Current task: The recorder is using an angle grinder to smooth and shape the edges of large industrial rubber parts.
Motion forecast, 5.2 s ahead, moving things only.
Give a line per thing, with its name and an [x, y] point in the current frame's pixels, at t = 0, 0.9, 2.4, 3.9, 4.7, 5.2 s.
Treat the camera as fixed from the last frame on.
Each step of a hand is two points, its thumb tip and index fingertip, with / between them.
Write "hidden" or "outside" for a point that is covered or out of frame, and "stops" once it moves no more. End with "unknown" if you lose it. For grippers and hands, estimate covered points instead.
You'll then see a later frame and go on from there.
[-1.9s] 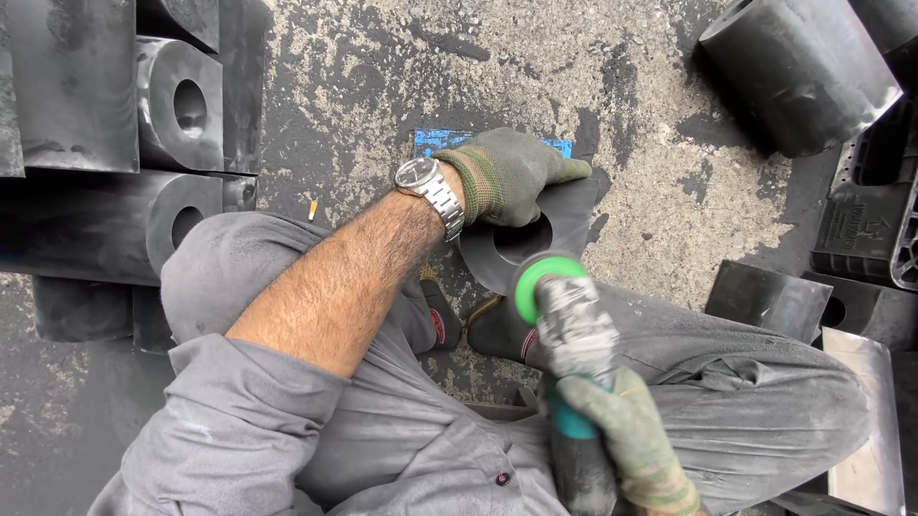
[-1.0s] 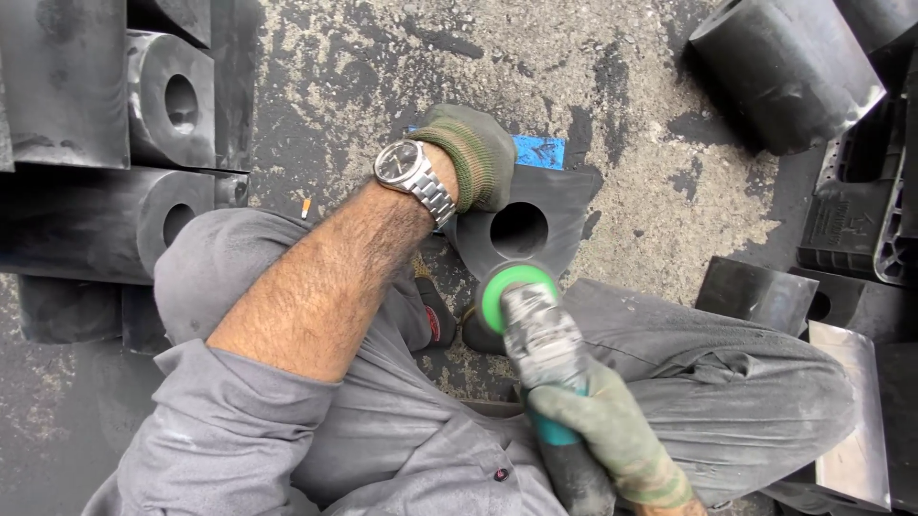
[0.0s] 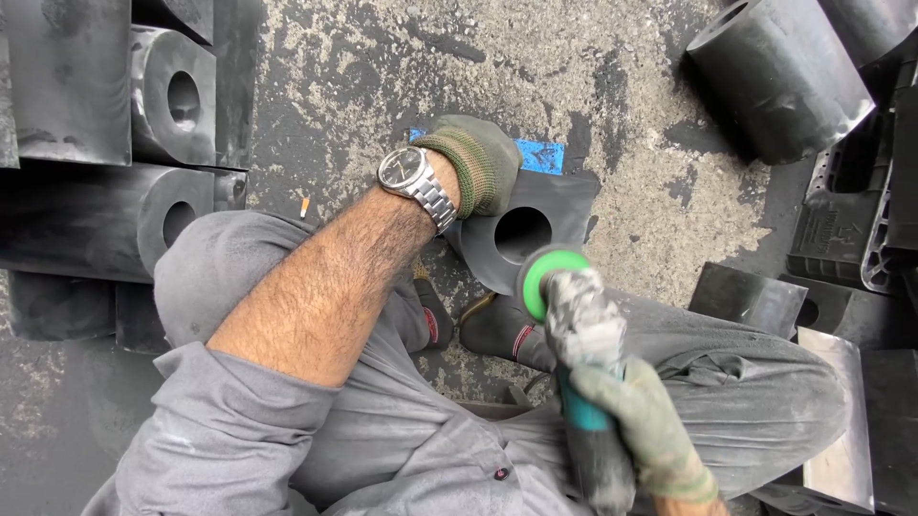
teal angle grinder with green disc: [587, 361] [612, 293] [597, 346] [616, 298] [553, 410] [556, 415]
left hand: [483, 201]/[483, 182] [484, 189]/[482, 176] [479, 186]/[477, 176] [462, 161]/[455, 157] [465, 163]/[456, 158] [462, 159]/[452, 151]
right hand: [583, 371]/[565, 374] [611, 297]/[585, 295] [595, 358]/[569, 357] [618, 301]/[586, 303] [550, 422]/[537, 400] [551, 423]/[537, 405]

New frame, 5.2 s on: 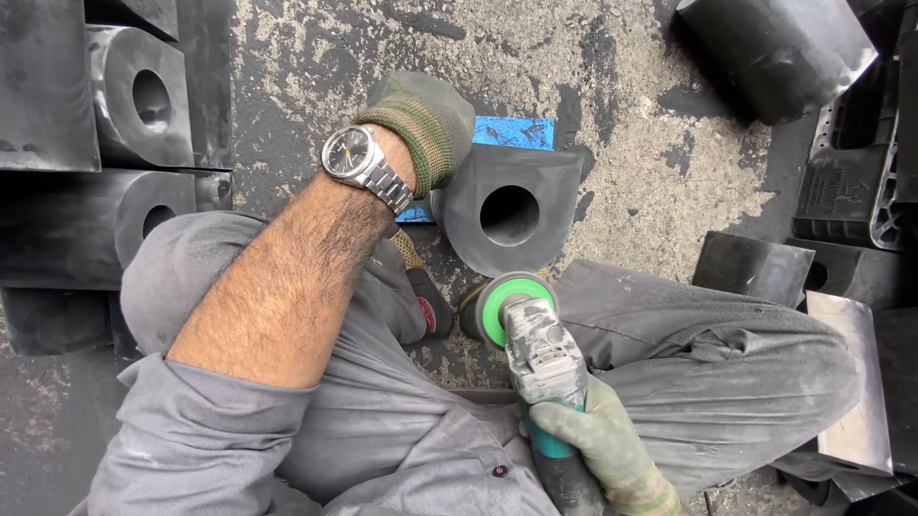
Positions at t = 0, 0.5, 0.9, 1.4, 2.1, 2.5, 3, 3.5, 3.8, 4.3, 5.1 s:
teal angle grinder with green disc: [551, 401] [584, 370] [534, 362] [546, 359] [514, 334] [568, 352] [671, 314] [689, 304] [684, 310] [671, 323] [566, 269]
black D-shaped rubber block with hole: [509, 212] [499, 212] [502, 211] [501, 211] [499, 205] [496, 214] [503, 209] [470, 178] [421, 168] [396, 164] [523, 201]
left hand: [444, 146]/[434, 138] [453, 137]/[443, 129] [463, 147]/[455, 133] [463, 157]/[460, 132] [459, 154]/[456, 136] [459, 151]/[454, 139] [505, 197]/[447, 174] [453, 149]/[406, 113] [362, 89]/[338, 60] [276, 52]/[280, 94] [438, 209]/[435, 216]
right hand: [546, 409]/[533, 392] [584, 382]/[563, 381] [523, 372]/[517, 353] [537, 364]/[532, 349] [501, 346]/[499, 323] [562, 367]/[550, 362] [673, 318]/[639, 300] [719, 306]/[669, 280] [709, 313]/[661, 289] [695, 321]/[647, 306] [558, 265]/[545, 267]

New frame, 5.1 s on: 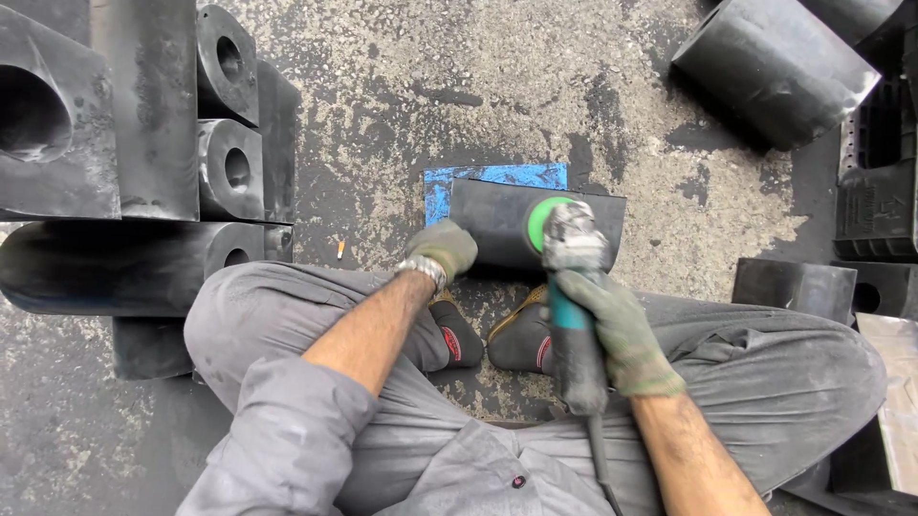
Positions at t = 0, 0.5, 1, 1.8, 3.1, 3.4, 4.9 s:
teal angle grinder with green disc: [574, 284] [451, 227] [441, 227] [487, 227] [586, 240] [686, 253] [673, 247]
black D-shaped rubber block with hole: [531, 229] [538, 208] [538, 208] [538, 208] [538, 208] [551, 217] hidden
left hand: [459, 245]/[457, 252] [438, 256]/[454, 265] [431, 251]/[443, 262] [483, 252]/[473, 253] [578, 261]/[555, 256] [615, 241]/[611, 253] unknown
right hand: [565, 280]/[556, 284] [436, 225]/[440, 224] [424, 219]/[427, 223] [481, 220]/[479, 223] [583, 225]/[571, 231] [709, 230]/[674, 233] [682, 239]/[654, 236]

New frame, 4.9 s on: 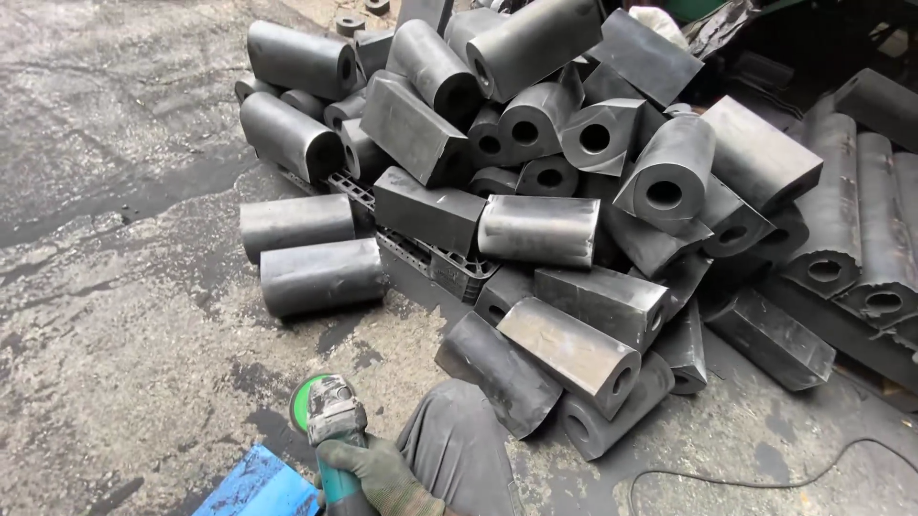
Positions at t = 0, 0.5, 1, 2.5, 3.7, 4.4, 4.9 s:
teal angle grinder with green disc: [337, 451] [329, 454] [306, 497] outside outside stops
right hand: [327, 451]/[326, 451] [312, 455]/[310, 450] [295, 500]/[290, 504] outside outside outside outside

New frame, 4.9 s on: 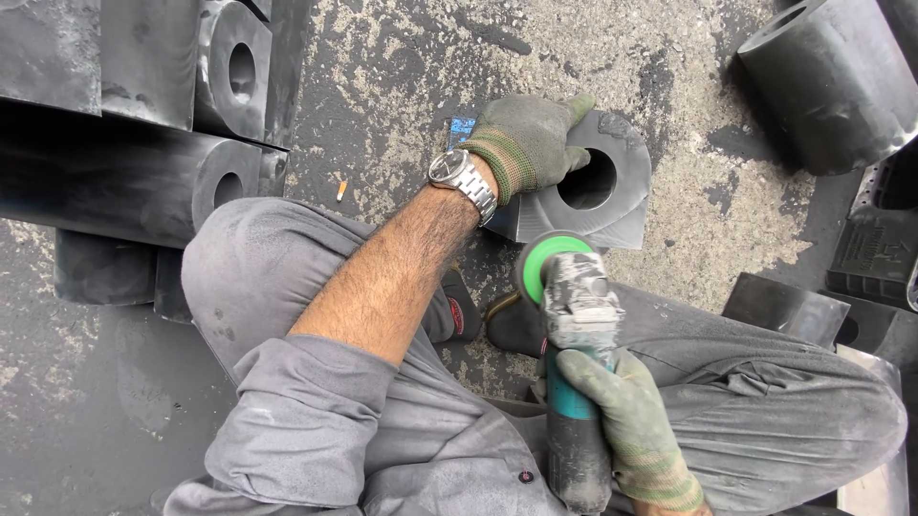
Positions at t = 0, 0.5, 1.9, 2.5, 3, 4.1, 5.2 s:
teal angle grinder with green disc: [579, 358] [615, 354] [623, 399] [591, 376] [594, 367] [602, 356] [620, 370]
black D-shaped rubber block with hole: [584, 183] [581, 182] [577, 207] stops
left hand: [587, 162]/[581, 98] [581, 162]/[577, 103] [587, 189]/[632, 144] [588, 185]/[619, 131] [601, 185]/[607, 133] [615, 158]/[607, 130] [616, 143]/[607, 136]
right hand: [575, 356]/[560, 360] [624, 342]/[596, 333] [638, 415]/[595, 380] [597, 386]/[572, 371] [593, 376]/[567, 362] [599, 361]/[577, 350] [617, 379]/[592, 361]

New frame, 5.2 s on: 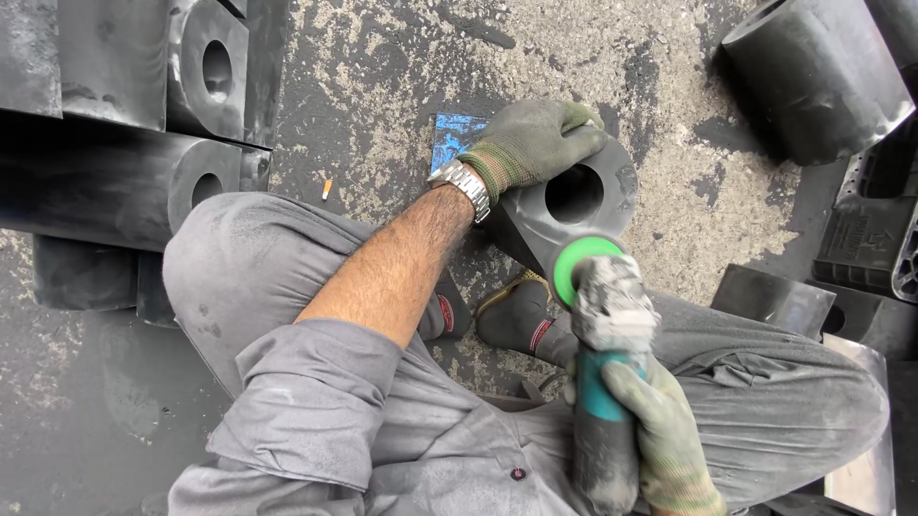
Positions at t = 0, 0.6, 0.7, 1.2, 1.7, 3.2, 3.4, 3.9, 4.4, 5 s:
teal angle grinder with green disc: [610, 361] [625, 371] [602, 384] [591, 388] [598, 385] [617, 380] [602, 363] [592, 361] [591, 351] [579, 337]
left hand: [602, 140]/[593, 135] [599, 165]/[595, 124] stops
right hand: [608, 369]/[582, 353] [633, 376]/[597, 361] [611, 394]/[583, 381] [594, 402]/[567, 389] [593, 398]/[569, 387] [614, 388]/[590, 375] [607, 373]/[584, 362] [595, 366]/[571, 357] [592, 357]/[573, 348] [579, 344]/[558, 335]

